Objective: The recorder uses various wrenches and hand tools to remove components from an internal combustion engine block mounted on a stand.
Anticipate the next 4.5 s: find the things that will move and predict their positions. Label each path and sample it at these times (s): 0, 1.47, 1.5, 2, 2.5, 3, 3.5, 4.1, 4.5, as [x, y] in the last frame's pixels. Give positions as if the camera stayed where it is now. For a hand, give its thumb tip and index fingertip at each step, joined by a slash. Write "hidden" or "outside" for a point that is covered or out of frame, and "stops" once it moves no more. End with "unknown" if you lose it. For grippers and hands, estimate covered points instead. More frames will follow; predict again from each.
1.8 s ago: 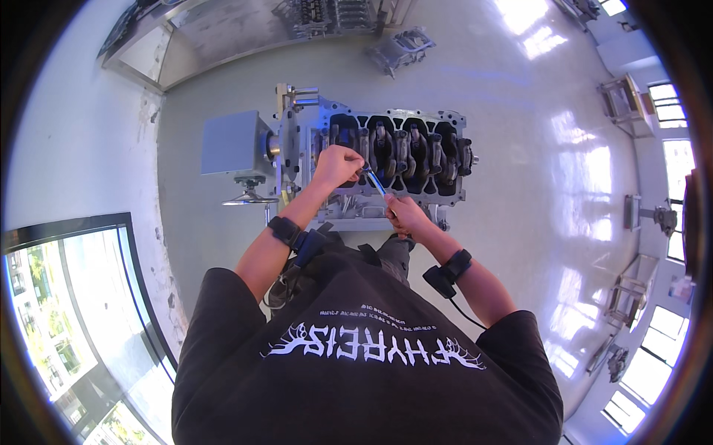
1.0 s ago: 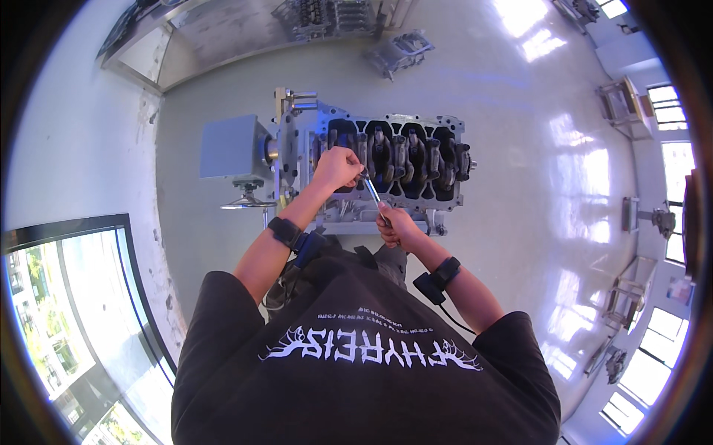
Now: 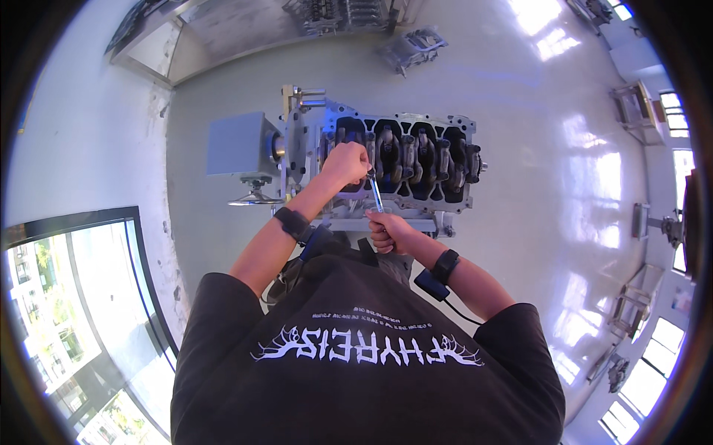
silver combination wrench: [378, 202] [369, 206] [369, 207] [369, 209] [372, 205] [363, 204] [383, 202] stops
right hand: [369, 208]/[387, 224] [354, 211]/[366, 228] [354, 210]/[366, 227] [383, 211]/[373, 224] [370, 200]/[367, 211] [362, 199]/[363, 215] [384, 192]/[384, 212] [385, 190]/[386, 211] [386, 188]/[392, 214]

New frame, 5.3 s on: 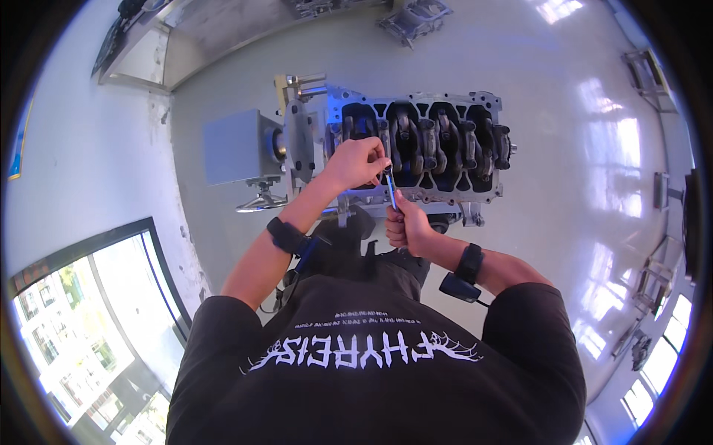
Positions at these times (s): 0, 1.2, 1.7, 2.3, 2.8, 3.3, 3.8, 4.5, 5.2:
silver combination wrench: [394, 204] [459, 234] [474, 279] [485, 286] [506, 319] [514, 358] [520, 359] [525, 336] [527, 350]
left hand: [388, 158]/[381, 157] [320, 231]/[324, 235] [344, 326]/[344, 324] [363, 328]/[364, 328] [396, 357]/[395, 355] [441, 396]/[440, 386] [450, 401]/[453, 380] [463, 403]/[459, 387] [422, 381]/[431, 375]
right hand: [391, 185]/[398, 213] [461, 231]/[459, 246] [476, 279]/[475, 284] [486, 285]/[484, 292] [505, 322]/[506, 324] [517, 369]/[520, 359] [525, 371]/[519, 359] [523, 347]/[523, 338] [534, 362]/[533, 354]

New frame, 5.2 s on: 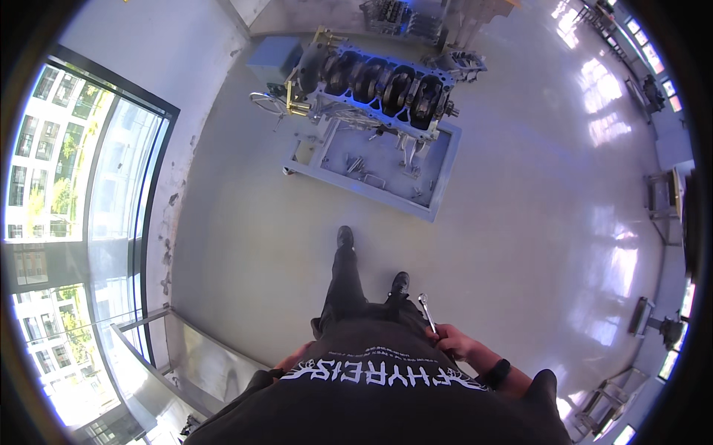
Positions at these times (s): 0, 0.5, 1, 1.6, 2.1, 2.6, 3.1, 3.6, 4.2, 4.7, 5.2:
silver combination wrench: [431, 323] [439, 290] [401, 245] [395, 268] [411, 224] [430, 181] [413, 166] [410, 180] [411, 170] [411, 158] [410, 153]
left hand: [305, 330]/[318, 334] [282, 290]/[301, 296] [278, 288]/[303, 293] [270, 295]/[290, 306] [294, 215]/[295, 216] [381, 149]/[385, 147] [385, 154]/[388, 149] [402, 163]/[403, 162] [398, 178]/[398, 176] [395, 177]/[395, 174] [393, 177]/[392, 176]
right hand: [437, 344]/[439, 334] [426, 294]/[421, 302] [393, 258]/[390, 255] [386, 283]/[390, 284] [408, 226]/[408, 227] [433, 184]/[427, 184] [414, 168]/[410, 170] [418, 190]/[417, 184] [412, 164]/[408, 163] [413, 150]/[412, 149] [412, 146]/[409, 148]

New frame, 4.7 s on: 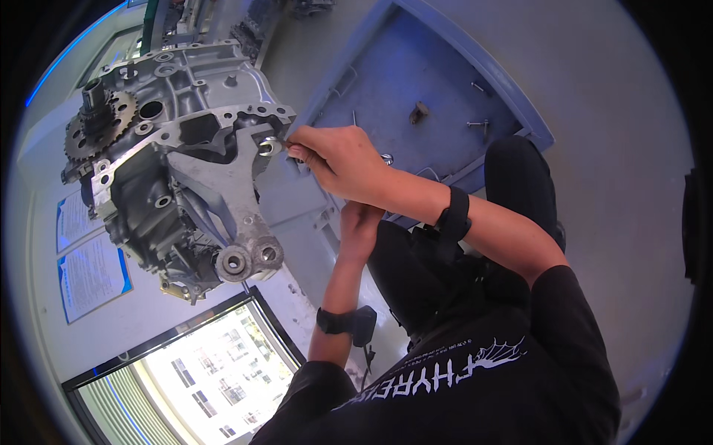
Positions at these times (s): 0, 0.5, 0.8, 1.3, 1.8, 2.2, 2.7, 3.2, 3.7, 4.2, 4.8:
silver combination wrench: [325, 152] [316, 147] [330, 109] [319, 72] [315, 77] [368, 82] [536, 155] [538, 157] [537, 157] [528, 170] [527, 165]
left hand: [381, 194]/[384, 180] [383, 195]/[389, 188] [391, 196]/[400, 190] [404, 192]/[414, 188] [395, 196]/[406, 193] [409, 193]/[416, 183] [264, 202]/[275, 165] [234, 205]/[260, 173] [230, 193]/[258, 160] [245, 227]/[290, 162] [222, 262]/[268, 193]
right hand: [295, 148]/[296, 144] [287, 143]/[300, 146] [300, 126]/[311, 121] [293, 117]/[295, 107] [294, 116]/[293, 111] [337, 107]/[359, 93] [506, 158]/[519, 153] [511, 151]/[522, 149] [509, 152]/[520, 150] [505, 162]/[516, 164] [512, 169]/[512, 163]

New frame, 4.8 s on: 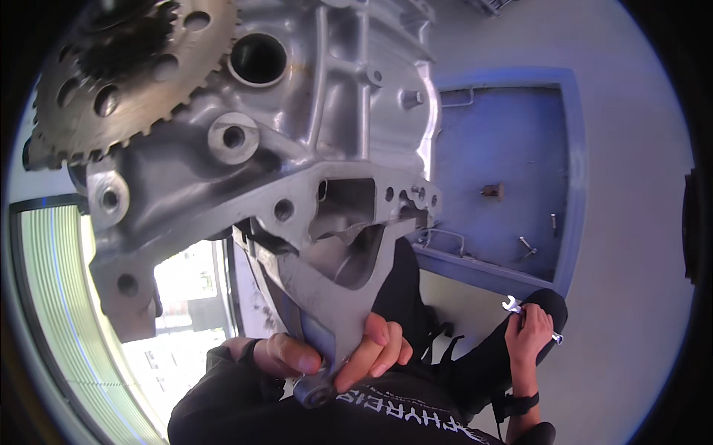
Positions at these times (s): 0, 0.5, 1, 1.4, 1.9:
left hand: [296, 365]/[388, 337] [310, 362]/[382, 361] [310, 365]/[383, 356] [296, 364]/[381, 363] [298, 371]/[330, 393]

